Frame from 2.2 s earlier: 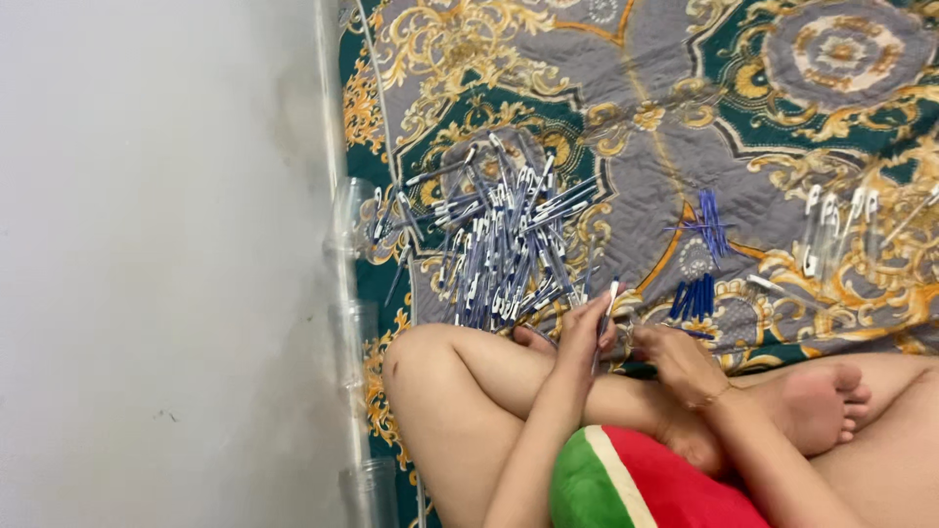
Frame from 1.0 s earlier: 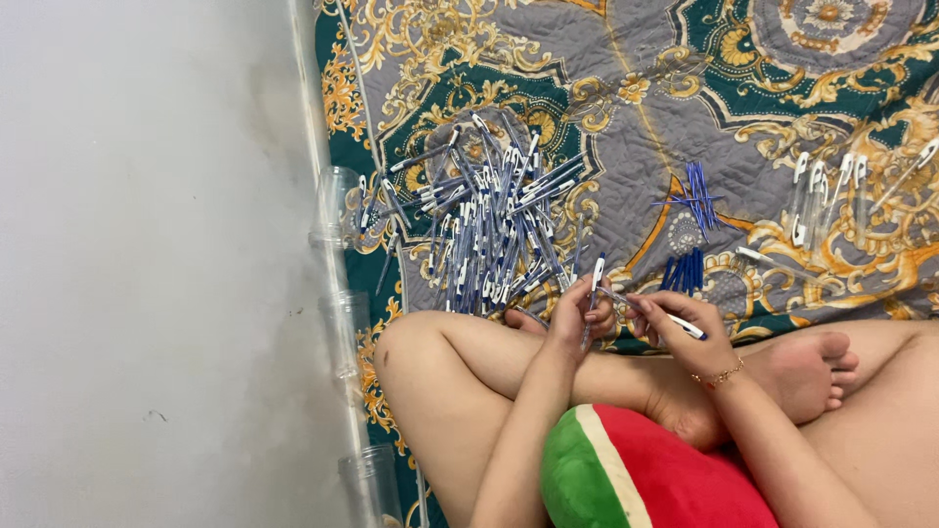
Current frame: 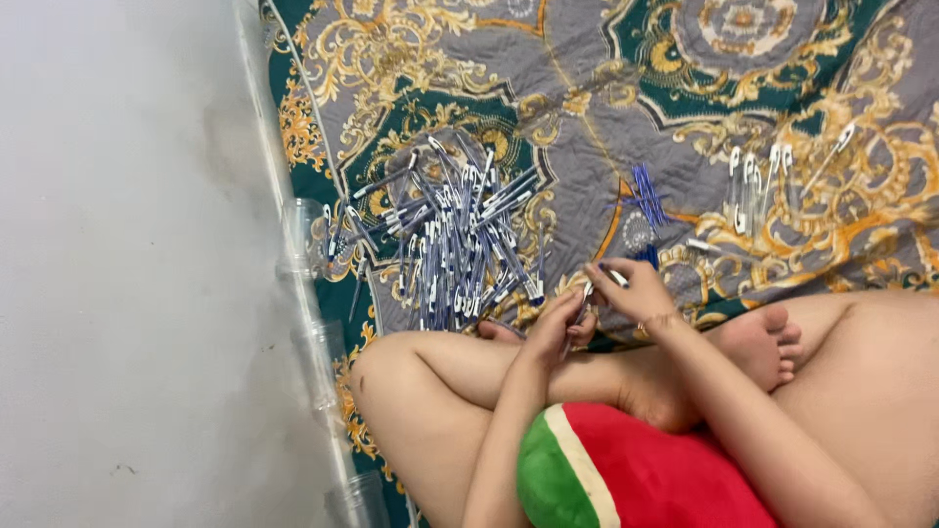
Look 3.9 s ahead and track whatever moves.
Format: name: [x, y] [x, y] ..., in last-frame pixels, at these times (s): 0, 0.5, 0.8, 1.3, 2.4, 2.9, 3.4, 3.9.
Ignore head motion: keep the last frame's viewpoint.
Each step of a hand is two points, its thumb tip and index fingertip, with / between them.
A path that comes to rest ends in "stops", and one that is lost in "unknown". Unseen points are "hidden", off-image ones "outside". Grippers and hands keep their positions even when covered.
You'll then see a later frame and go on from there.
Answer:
blue pen with white clip: [610, 273] [662, 265] [639, 289] [634, 302] [618, 286] [682, 249] [663, 275] [644, 300]
clear pen with white clip: [577, 315] [568, 304] [569, 305] [574, 304] [580, 301] [572, 302] [588, 337] [574, 332]
blue pen plunger: [579, 260] [585, 255] [582, 258] [587, 259] [601, 259] [649, 262] hidden hidden
left hand: [579, 287]/[599, 294] [567, 283]/[591, 285] [567, 278]/[593, 282] [585, 286]/[595, 295] [585, 291]/[604, 293] [577, 289]/[597, 292] [599, 310]/[610, 317] [590, 305]/[600, 312]
right hand: [582, 271]/[588, 274] [652, 234]/[657, 226] [643, 264]/[615, 273] [610, 295]/[612, 290] [608, 236]/[599, 257] [652, 228]/[643, 252] [614, 262]/[605, 289] [619, 265]/[617, 281]

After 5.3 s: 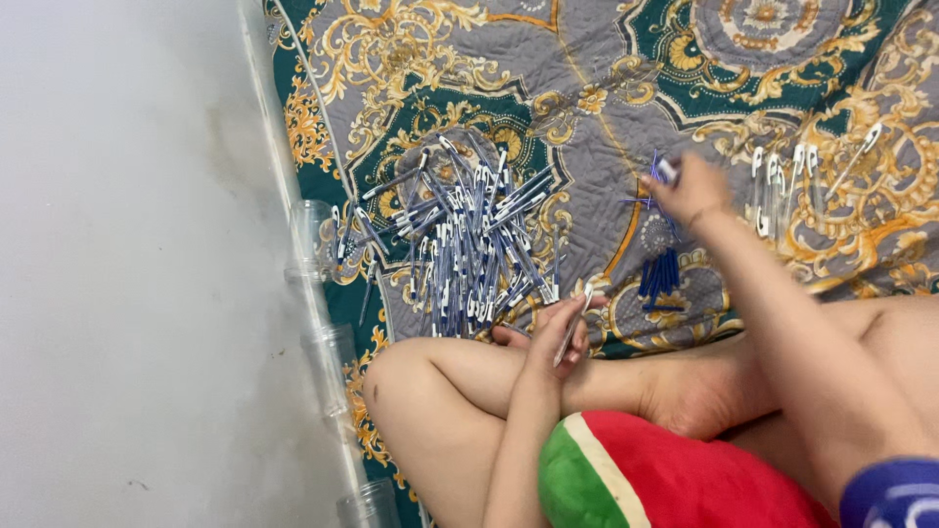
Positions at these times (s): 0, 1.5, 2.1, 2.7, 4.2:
blue pen with white clip: [665, 176] [730, 231] [772, 232] [620, 302] [728, 258]
clear pen with white clip: [572, 323] [585, 327] [584, 328] [602, 304] [811, 185]
empty clear pen barrel with white clip: hidden hidden [752, 237] [767, 186] [767, 186]
left hand: [583, 289]/[600, 295] [580, 295]/[605, 309] [578, 296]/[603, 309] [589, 296]/[602, 292] [542, 290]/[541, 293]
right hand: [640, 178]/[669, 168] [706, 243]/[718, 247] [759, 259]/[772, 255] [619, 317]/[626, 304] [787, 224]/[682, 254]

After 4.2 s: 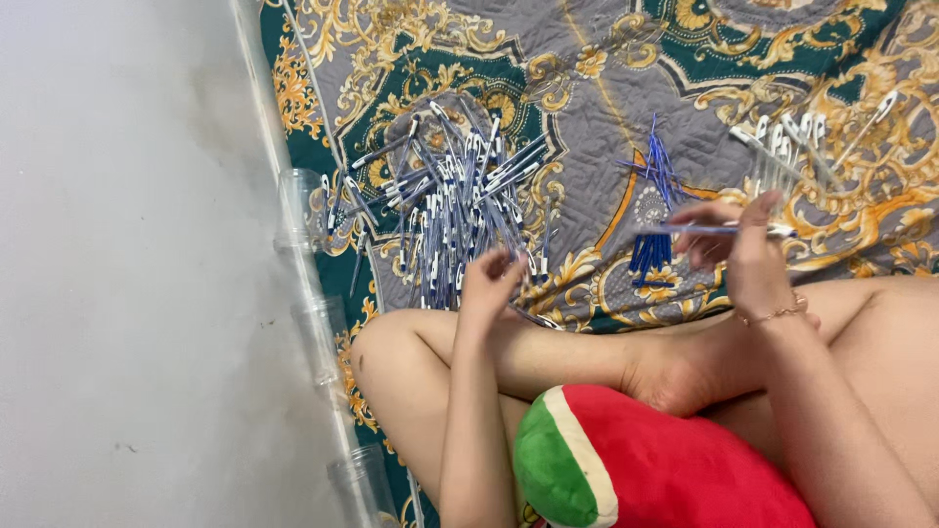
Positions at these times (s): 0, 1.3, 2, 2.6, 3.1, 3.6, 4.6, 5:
blue pen with white clip: [714, 229] [653, 261] [629, 288] [697, 263] [618, 238] [662, 283] [635, 270] [607, 309]
clear pen with white clip: [511, 252] [565, 280] [571, 285] [577, 287] [588, 294] [578, 292] [578, 295] [580, 287]
left hand: [528, 260]/[527, 263] [559, 258]/[571, 256] [562, 258]/[586, 251] [577, 263]/[600, 258] [590, 278]/[608, 277] [571, 259]/[594, 263] [577, 261]/[588, 263] [580, 261]/[590, 258]
right hand: [775, 193]/[670, 225] [657, 245]/[636, 251] [620, 286]/[613, 275] [699, 219]/[691, 251] [596, 252]/[620, 270] [661, 208]/[654, 255] [617, 260]/[610, 265] [598, 282]/[596, 275]

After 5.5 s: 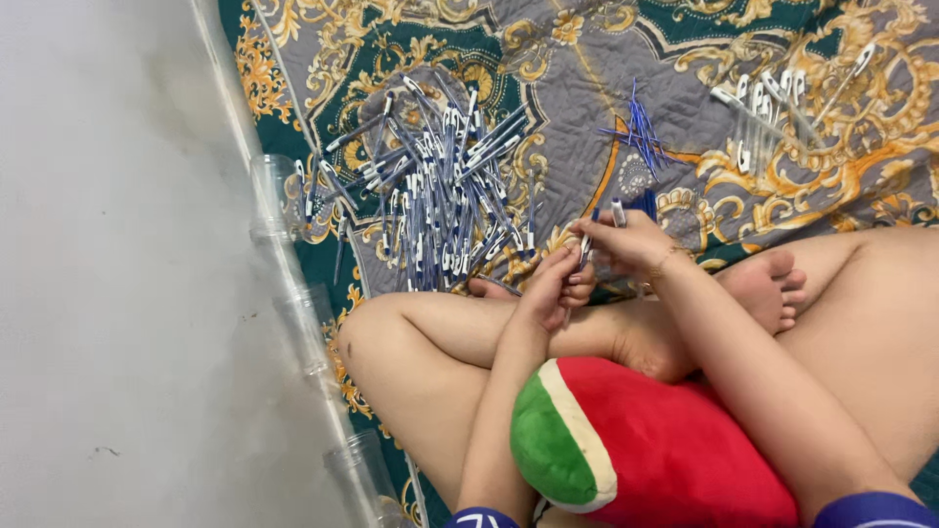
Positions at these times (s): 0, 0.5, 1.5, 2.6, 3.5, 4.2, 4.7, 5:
blue pen with white clip: [619, 227] [662, 203] [613, 246] [625, 228] [625, 265] [653, 237] [683, 128] [632, 174]
clear pen with white clip: [575, 279] [577, 272] [559, 268] [579, 271] [583, 283] [576, 274] [564, 265] [555, 262]
blue pen plunger: [594, 219] [591, 213] [553, 210] [600, 226] [600, 236] [623, 232] hidden hidden
thin blue ink refill: hidden hidden hidden hidden hidden [610, 220] [658, 104] [616, 108]
left hand: [580, 245]/[592, 244] [580, 242]/[599, 236] [552, 231]/[581, 229] [584, 242]/[591, 256] [589, 256]/[600, 258] [581, 248]/[594, 241] [560, 238]/[568, 232] [551, 238]/[564, 228]
right hand: [581, 222]/[579, 229] [714, 153]/[642, 179] [594, 247]/[590, 237] [594, 211]/[604, 235] [589, 222]/[592, 251] [623, 195]/[614, 212] [653, 119]/[665, 126] [610, 161]/[599, 197]

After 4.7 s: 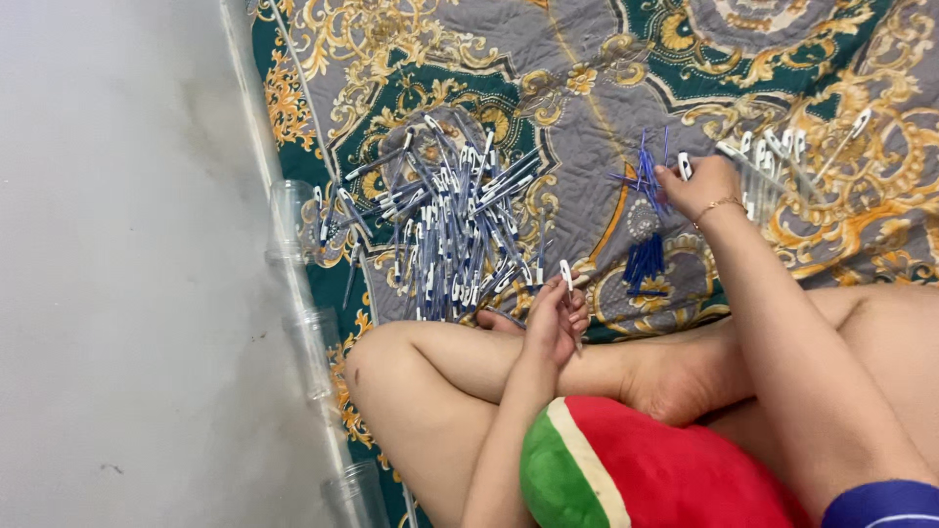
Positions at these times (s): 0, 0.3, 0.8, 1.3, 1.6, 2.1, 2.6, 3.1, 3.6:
blue pen with white clip: [688, 179] [640, 221] [638, 269] [696, 210] [827, 196] [630, 283] [724, 253] [836, 216] [641, 291]
clear pen with white clip: [572, 305] [564, 302] [563, 316] [553, 312] [556, 313] [596, 273] [828, 156] [834, 136] [834, 136]
blue pen with white clip: hidden hidden hidden hidden hidden hidden hidden [441, 284] [521, 264]
thin blue ink refill: [665, 155] [627, 159] stops
left hand: [567, 278]/[575, 272] [559, 277]/[572, 268] [566, 285]/[583, 303] [553, 280]/[563, 292] [556, 282]/[561, 293] [583, 275]/[585, 256] [516, 282]/[501, 280] [463, 283]/[460, 276] [524, 262]/[523, 265]
right hand: [659, 169]/[670, 176] [619, 208]/[607, 240] [624, 237]/[611, 250] [683, 224]/[701, 231] [811, 149]/[780, 169] [603, 303]/[604, 303] [808, 165]/[839, 169] [803, 173]/[776, 226] [600, 267]/[582, 272]

